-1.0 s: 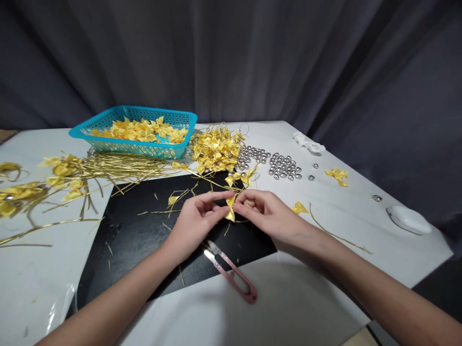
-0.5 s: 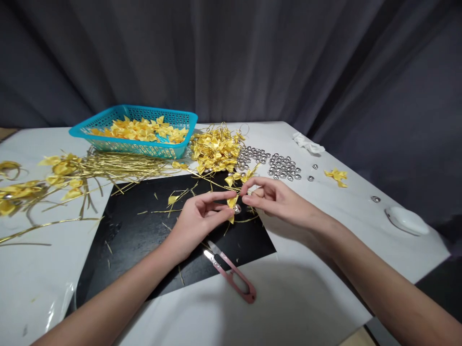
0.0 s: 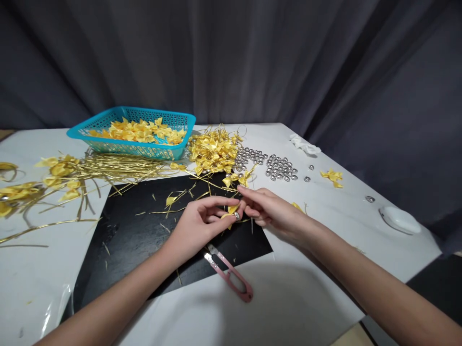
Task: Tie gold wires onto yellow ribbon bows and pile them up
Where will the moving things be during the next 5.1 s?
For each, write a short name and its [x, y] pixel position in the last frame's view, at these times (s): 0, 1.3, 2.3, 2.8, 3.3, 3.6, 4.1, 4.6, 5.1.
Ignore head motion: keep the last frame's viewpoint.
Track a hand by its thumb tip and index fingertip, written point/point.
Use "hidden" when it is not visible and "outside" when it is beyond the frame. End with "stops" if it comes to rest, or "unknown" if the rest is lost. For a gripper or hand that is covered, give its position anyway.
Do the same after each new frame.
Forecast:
yellow ribbon bow with silver bell: [233, 211] [232, 238] [233, 216] [232, 212] [231, 215] [230, 216] [231, 211] [234, 210] [234, 205]
gold wire: [245, 220] [229, 201] [243, 205] [246, 205] [245, 206] [245, 206] [222, 225] [222, 226] [222, 221]
left hand: [239, 218]/[240, 204] [242, 236]/[247, 236] [239, 216]/[236, 216] [239, 211]/[236, 211] [241, 217]/[232, 216] [241, 216]/[230, 220] [230, 200]/[232, 205] [232, 203]/[230, 199] [229, 198]/[217, 195]
right hand: [233, 187]/[241, 216] [233, 222]/[230, 221] [244, 186]/[244, 189] [246, 182]/[249, 185] [246, 184]/[248, 188] [246, 184]/[248, 187] [232, 205]/[238, 215] [221, 220]/[230, 221] [227, 210]/[253, 215]

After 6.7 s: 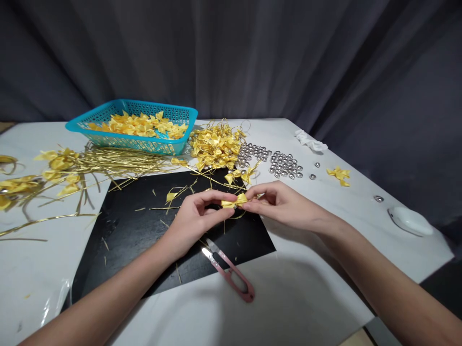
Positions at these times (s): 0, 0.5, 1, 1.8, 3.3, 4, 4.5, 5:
yellow ribbon bow with silver bell: [235, 202] [230, 201] [232, 204] [219, 243] [147, 266] [144, 272] stops
gold wire: [238, 215] [243, 211] [244, 208] [238, 201] hidden hidden [221, 198] [221, 198]
gold wire: hidden hidden hidden hidden hidden [107, 153] [106, 166] [114, 201]
left hand: [236, 211]/[237, 201] [234, 204]/[231, 197] [235, 205]/[236, 200] [227, 245]/[234, 237] [152, 271]/[172, 259] [139, 240]/[148, 237] [105, 215]/[110, 183] [89, 257]/[93, 243]
right hand: [239, 208]/[244, 212] [252, 198]/[253, 206] [258, 204]/[269, 212] [259, 155]/[254, 164] [120, 167]/[128, 159] [101, 148]/[111, 144] [67, 182]/[90, 183] [104, 215]/[113, 218]

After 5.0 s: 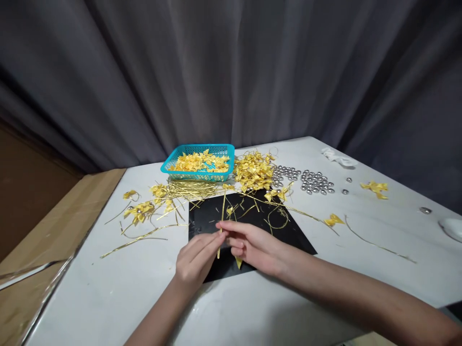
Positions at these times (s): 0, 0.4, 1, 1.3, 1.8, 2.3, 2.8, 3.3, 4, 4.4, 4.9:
yellow ribbon bow with silver bell: [239, 260] [239, 260] [239, 260] [239, 260] [239, 260] [239, 260] [239, 260] [239, 260] [239, 260] [239, 260] [244, 250]
gold wire: [222, 217] [235, 214] [228, 235] [223, 237] [223, 235] [224, 234] [224, 234] [224, 234] [237, 231] [247, 223] [247, 266]
left hand: [216, 245]/[228, 236] [226, 242]/[236, 236] [219, 234]/[214, 249] [222, 240]/[219, 258] [223, 237]/[220, 251] [225, 234]/[226, 247] [225, 232]/[226, 248] [225, 232]/[225, 248] [227, 237]/[226, 255] [233, 243]/[231, 242] [244, 255]/[234, 257]
right hand: [220, 224]/[219, 226] [234, 195]/[233, 195] [232, 221]/[224, 221] [229, 232]/[222, 233] [232, 233]/[225, 233] [232, 232]/[228, 232] [232, 234]/[229, 233] [232, 235]/[229, 233] [228, 241]/[230, 244] [256, 226]/[259, 232] [253, 273]/[253, 280]

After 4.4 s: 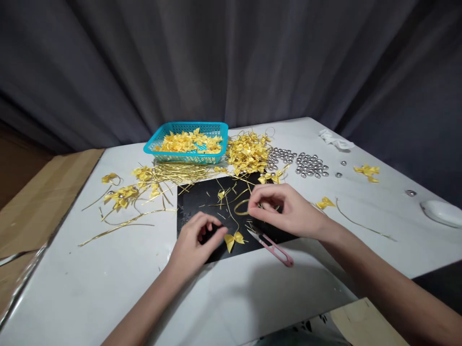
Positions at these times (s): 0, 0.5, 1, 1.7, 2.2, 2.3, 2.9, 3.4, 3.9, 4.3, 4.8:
gold wire: [239, 209] [238, 250] [231, 268] [240, 245] [240, 240] [240, 240] [240, 243] [240, 241] [240, 237] stops
left hand: [223, 228]/[222, 227] [236, 240]/[224, 242] [232, 235]/[230, 232] [235, 240]/[228, 245] [234, 239]/[231, 240] [234, 237]/[230, 235] [235, 242]/[231, 240] [236, 246]/[232, 238] [235, 242]/[231, 238] [233, 236]/[229, 236] [235, 241]/[232, 238]
right hand: [249, 211]/[252, 217] [244, 258]/[244, 264] [242, 275]/[242, 278] [236, 235]/[236, 240] stops

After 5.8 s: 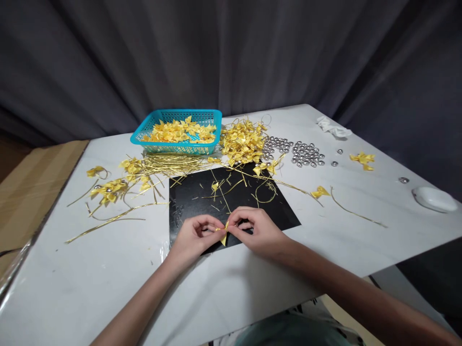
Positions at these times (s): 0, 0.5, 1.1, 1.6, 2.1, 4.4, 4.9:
yellow ribbon bow with silver bell: [224, 233] [221, 233] [223, 232] [224, 234] [223, 232] [193, 205] [179, 197]
gold wire: [230, 227] [228, 227] [229, 226] [229, 228] [229, 220] [253, 240] [229, 236]
left hand: [229, 232]/[223, 230] [229, 235]/[217, 232] [228, 232]/[216, 231] [229, 234]/[217, 232] [227, 236]/[207, 231] [191, 207]/[171, 217] [177, 197]/[169, 206]
right hand: [229, 229]/[229, 232] [228, 230]/[228, 234] [228, 228]/[228, 231] [229, 230]/[229, 234] [228, 231]/[222, 211] unknown

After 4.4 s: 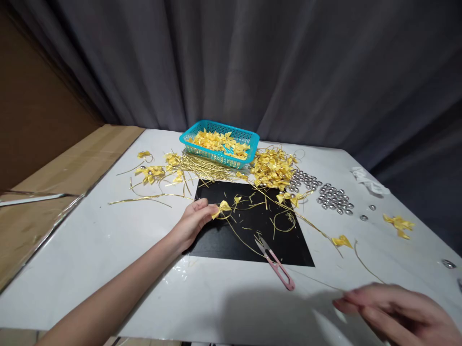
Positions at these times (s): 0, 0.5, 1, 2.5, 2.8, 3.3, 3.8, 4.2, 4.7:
yellow ribbon bow with silver bell: [220, 209] [210, 197] [217, 204] [227, 220] [228, 220] stops
gold wire: [269, 259] [245, 248] [243, 247] [231, 230] stops
left hand: [220, 209]/[199, 212] [208, 197]/[199, 203] [215, 205]/[204, 210] [226, 218]/[205, 223] stops

